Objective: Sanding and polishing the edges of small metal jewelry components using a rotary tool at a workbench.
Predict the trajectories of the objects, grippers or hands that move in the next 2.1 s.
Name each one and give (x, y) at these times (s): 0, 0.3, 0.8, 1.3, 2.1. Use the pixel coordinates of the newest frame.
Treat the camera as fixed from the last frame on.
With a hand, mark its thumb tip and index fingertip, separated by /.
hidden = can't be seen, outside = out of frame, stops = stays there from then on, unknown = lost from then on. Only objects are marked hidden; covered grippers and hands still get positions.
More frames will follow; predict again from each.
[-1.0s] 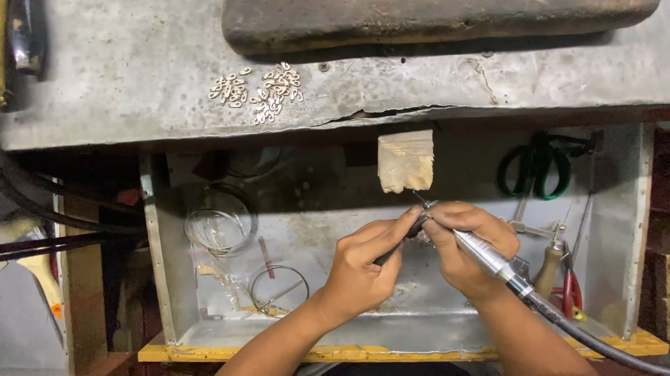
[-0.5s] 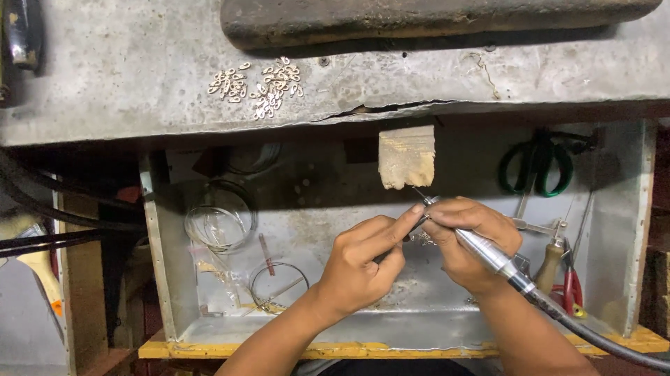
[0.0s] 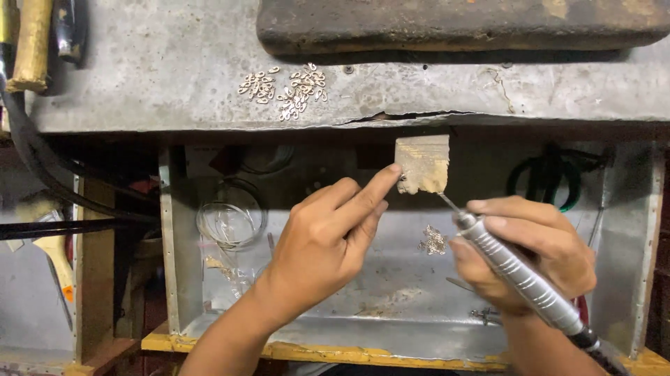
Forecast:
silver rotary tool handpiece: (515, 272) (482, 256) (473, 254) stops
right hand: (451, 227)/(493, 223) (415, 228)/(456, 209) (410, 224)/(452, 207) (419, 227)/(454, 206) (412, 207)/(450, 208)

